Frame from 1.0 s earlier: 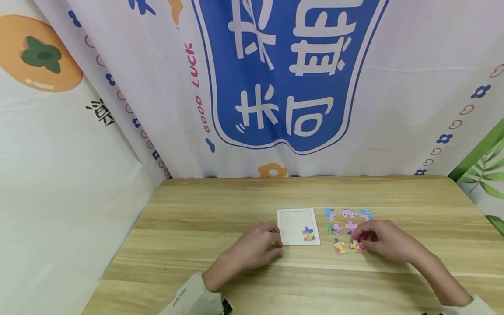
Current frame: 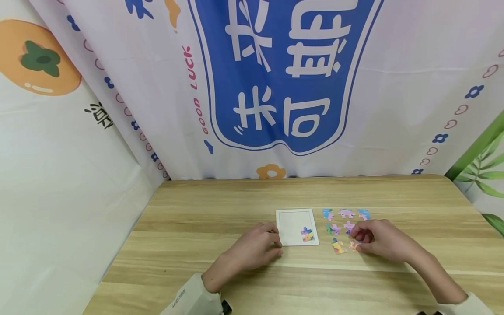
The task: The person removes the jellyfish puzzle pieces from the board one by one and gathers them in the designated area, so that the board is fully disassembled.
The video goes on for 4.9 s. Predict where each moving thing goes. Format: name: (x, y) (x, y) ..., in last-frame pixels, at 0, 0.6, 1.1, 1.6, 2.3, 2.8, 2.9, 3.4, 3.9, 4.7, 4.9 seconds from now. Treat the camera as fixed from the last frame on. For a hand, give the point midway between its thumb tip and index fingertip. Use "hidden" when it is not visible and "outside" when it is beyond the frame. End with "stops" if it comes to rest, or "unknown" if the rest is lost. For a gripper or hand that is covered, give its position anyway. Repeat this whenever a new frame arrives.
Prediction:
right hand: (346, 245) (344, 245) (346, 244) (321, 231) (300, 233) (298, 234) (298, 233) (297, 234) (297, 235) (301, 230) (305, 231)

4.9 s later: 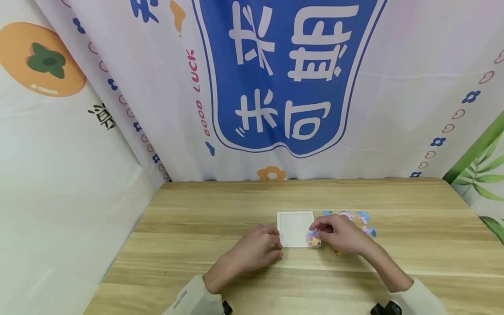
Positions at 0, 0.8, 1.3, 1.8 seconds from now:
blue, purple and yellow corner puzzle piece: (314, 238) (348, 244) (367, 248) (380, 251)
right hand: (306, 233) (337, 238) (357, 239) (368, 243)

